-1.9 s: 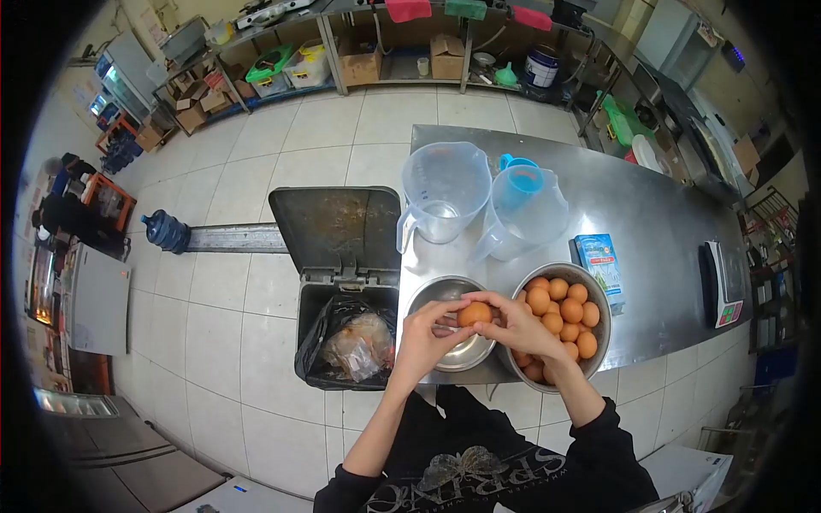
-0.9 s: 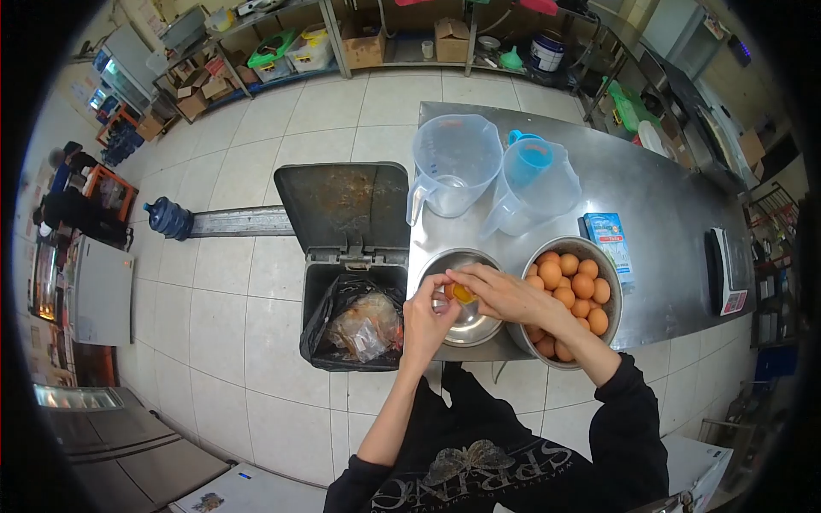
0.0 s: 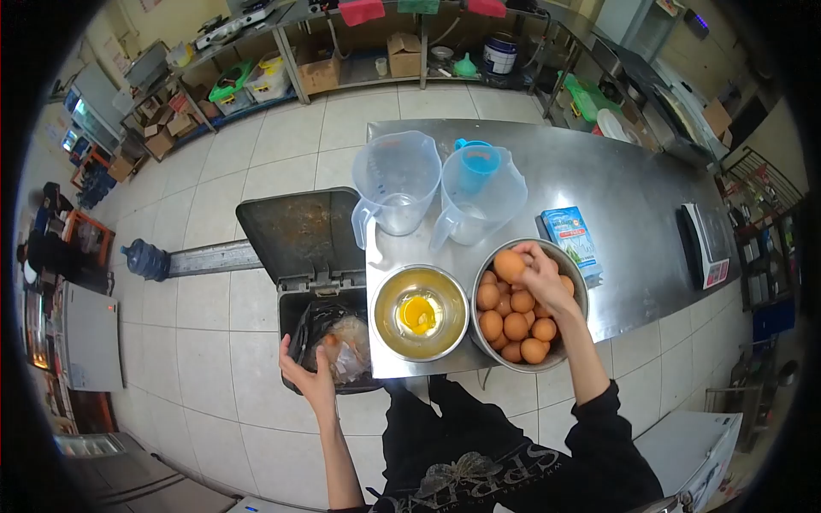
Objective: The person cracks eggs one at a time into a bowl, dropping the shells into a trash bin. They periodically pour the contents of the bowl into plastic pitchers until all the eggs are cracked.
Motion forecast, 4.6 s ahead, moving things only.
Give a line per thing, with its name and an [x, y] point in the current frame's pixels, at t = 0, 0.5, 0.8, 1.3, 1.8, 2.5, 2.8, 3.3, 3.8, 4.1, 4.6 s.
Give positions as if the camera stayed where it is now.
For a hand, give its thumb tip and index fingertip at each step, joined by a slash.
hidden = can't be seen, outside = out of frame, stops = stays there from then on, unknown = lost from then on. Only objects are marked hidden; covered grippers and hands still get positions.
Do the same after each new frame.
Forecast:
brown egg: [509, 265] [465, 287] [429, 304] [380, 330] [325, 333] hidden hidden hidden hidden hidden hidden
brown egg: hidden hidden hidden hidden [497, 272] [434, 305] [409, 301] [356, 341] hidden hidden hidden
brown egg: hidden hidden hidden hidden hidden hidden hidden hidden [504, 282] [465, 288] [449, 285]
left hand: [319, 350]/[285, 338] [393, 317]/[374, 293] [421, 320]/[419, 290] [406, 333]/[377, 310] [320, 344]/[295, 337] [434, 321]/[424, 287] [416, 315]/[406, 290] [378, 342]/[358, 323] [315, 348]/[289, 334] [358, 334]/[340, 316] [438, 307]/[434, 274]
right hand: [512, 273]/[511, 249] [461, 303]/[457, 274] [424, 320]/[413, 289] [416, 326]/[409, 292] [491, 283]/[490, 259] [436, 316]/[422, 288] [430, 313]/[404, 284] [489, 313]/[480, 283] [516, 281]/[494, 264] [465, 300]/[457, 278] [443, 284]/[436, 263]

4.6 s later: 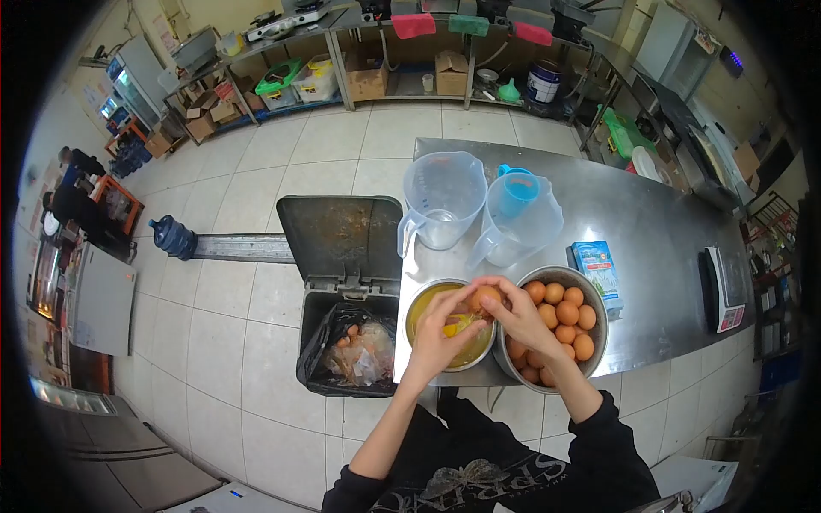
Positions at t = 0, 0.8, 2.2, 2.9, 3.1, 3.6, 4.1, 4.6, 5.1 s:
brown egg: [485, 300] [449, 309] hidden hidden hidden hidden hidden hidden hidden
brown egg: hidden hidden [478, 312] [440, 316] [440, 315] hidden hidden hidden hidden
brown egg: hidden hidden hidden hidden hidden hidden [504, 310] [472, 314] [449, 314]
left hand: [472, 319]/[473, 288] [449, 324]/[442, 292] [471, 329]/[468, 299] [438, 327]/[435, 307] [443, 331]/[432, 302] [366, 352]/[337, 334] [377, 341]/[353, 321] [472, 330]/[463, 298] [455, 328]/[443, 306]
right hand: [480, 298]/[475, 279] [469, 323]/[445, 289] [475, 321]/[465, 296] [460, 326]/[439, 300] [460, 328]/[433, 300] [530, 335]/[518, 323] [494, 318]/[494, 297] [471, 319]/[459, 301] [460, 326]/[443, 298]

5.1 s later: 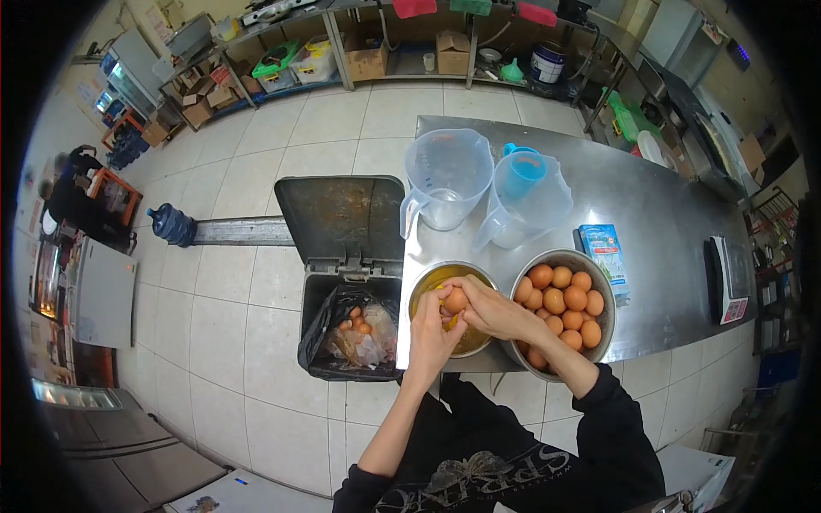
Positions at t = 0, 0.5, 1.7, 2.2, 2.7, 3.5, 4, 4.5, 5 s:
brown egg: hidden hidden [491, 290] [462, 298] [449, 300] [446, 300] hidden hidden hidden
brown egg: hidden hidden hidden hidden hidden hidden hidden [535, 287] [500, 282]
left hand: [461, 314]/[448, 290] [451, 319]/[439, 291] [480, 314]/[471, 273] [470, 312]/[457, 288] [457, 315]/[445, 289] [442, 315]/[440, 292] [374, 335]/[342, 317] [363, 320]/[337, 305] [469, 306]/[460, 268]
right hand: [466, 312]/[448, 282] [468, 316]/[444, 288] [487, 293]/[480, 272] [473, 311]/[457, 282] [460, 310]/[445, 286] [468, 318]/[444, 290] [548, 309]/[552, 293] [537, 290]/[534, 261] [496, 284]/[492, 265]

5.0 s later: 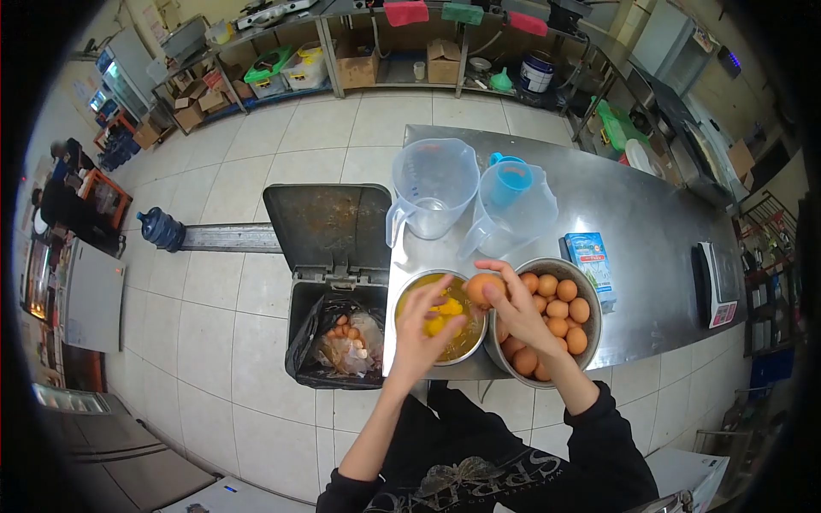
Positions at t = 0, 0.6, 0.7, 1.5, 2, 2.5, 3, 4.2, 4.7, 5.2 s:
brown egg: [485, 290] [438, 300] [435, 298] [353, 349] hidden hidden hidden hidden hidden hidden
brown egg: [566, 290] [566, 290] [566, 290] [548, 294] [534, 296] [491, 289] [448, 314] hidden hidden hidden
brown egg: hidden hidden hidden hidden hidden hidden hidden [512, 301] [524, 296] [491, 288]
left hand: [453, 313]/[444, 276] [444, 316]/[433, 290] [441, 315]/[431, 290] [366, 355]/[344, 335] [330, 342]/[303, 331] [435, 313]/[430, 286] [450, 328]/[443, 299] [252, 356]/[241, 345] [331, 323]/[319, 311] [451, 300]/[445, 271]
right hand: [480, 292]/[477, 274] [452, 312]/[432, 286] [448, 309]/[430, 284] [559, 302]/[560, 278] [543, 290]/[533, 282] [487, 300]/[484, 275] [459, 324]/[444, 297] [499, 311]/[507, 291] [523, 290]/[526, 287] [481, 295]/[480, 271]

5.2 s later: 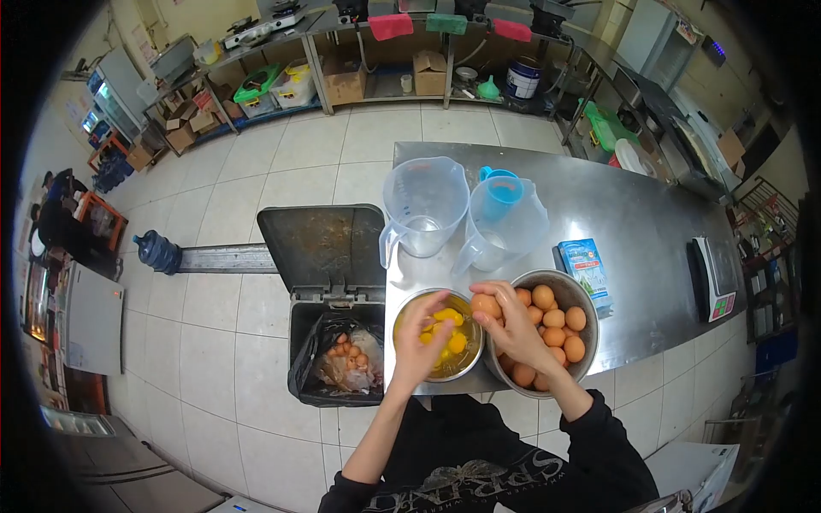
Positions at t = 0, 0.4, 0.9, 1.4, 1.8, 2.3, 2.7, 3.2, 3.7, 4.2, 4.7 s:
small steel bowl: [439, 333] [439, 333] [439, 333] [439, 333] [439, 333] [434, 335] [450, 179] [446, 145] [444, 149] [420, 333] [433, 348]
brown egg: [485, 307] [446, 328] [428, 323] [340, 365] hidden hidden hidden hidden hidden hidden hidden
left hand: [447, 319]/[439, 291] [445, 343]/[442, 312] [429, 336]/[429, 314] [352, 368]/[337, 351] [246, 343]/[231, 334] [277, 260]/[275, 242] [359, 173]/[361, 161] [386, 178]/[375, 170] [343, 192]/[327, 183] [333, 356]/[347, 340] [384, 353]/[386, 350]
right hand: [476, 313]/[473, 290] [450, 340]/[442, 309] [434, 332]/[428, 304] [349, 381]/[354, 348] [418, 398]/[425, 386] [455, 370]/[445, 371] [493, 202]/[482, 211] [489, 158]/[489, 117] [481, 178]/[494, 139] [448, 368]/[437, 377] [537, 354]/[530, 340]

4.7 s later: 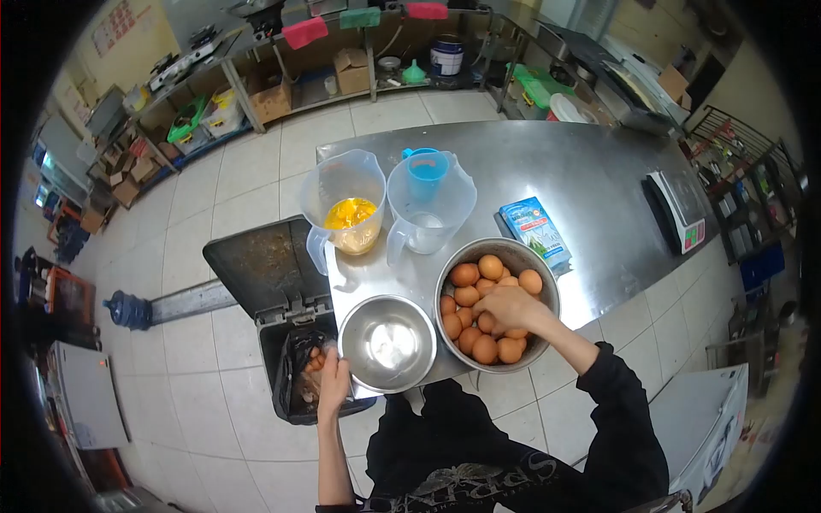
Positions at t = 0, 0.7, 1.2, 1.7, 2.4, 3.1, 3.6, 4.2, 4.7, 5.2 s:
brown egg: hidden [428, 297] [400, 333] [377, 339] hidden hidden hidden hidden hidden hidden
brown egg: hidden hidden hidden hidden [481, 338] [423, 302] [398, 342] [383, 336] [378, 335] [311, 397]
left hand: [342, 359]/[344, 356] [319, 349]/[317, 338] [403, 349]/[387, 317] [380, 353]/[371, 327] [294, 370]/[267, 357] [363, 332]/[351, 308] [396, 358]/[385, 331] [394, 353]/[380, 323] [380, 347]/[374, 324] [308, 409]/[301, 382]
right hand: [497, 328]/[487, 314] [425, 311]/[418, 289] [402, 342]/[385, 315] [397, 347]/[367, 321] [483, 350]/[475, 330] [419, 320]/[411, 290] [403, 356]/[384, 327] [392, 341]/[379, 323] [392, 345]/[374, 321] [325, 409]/[299, 375]

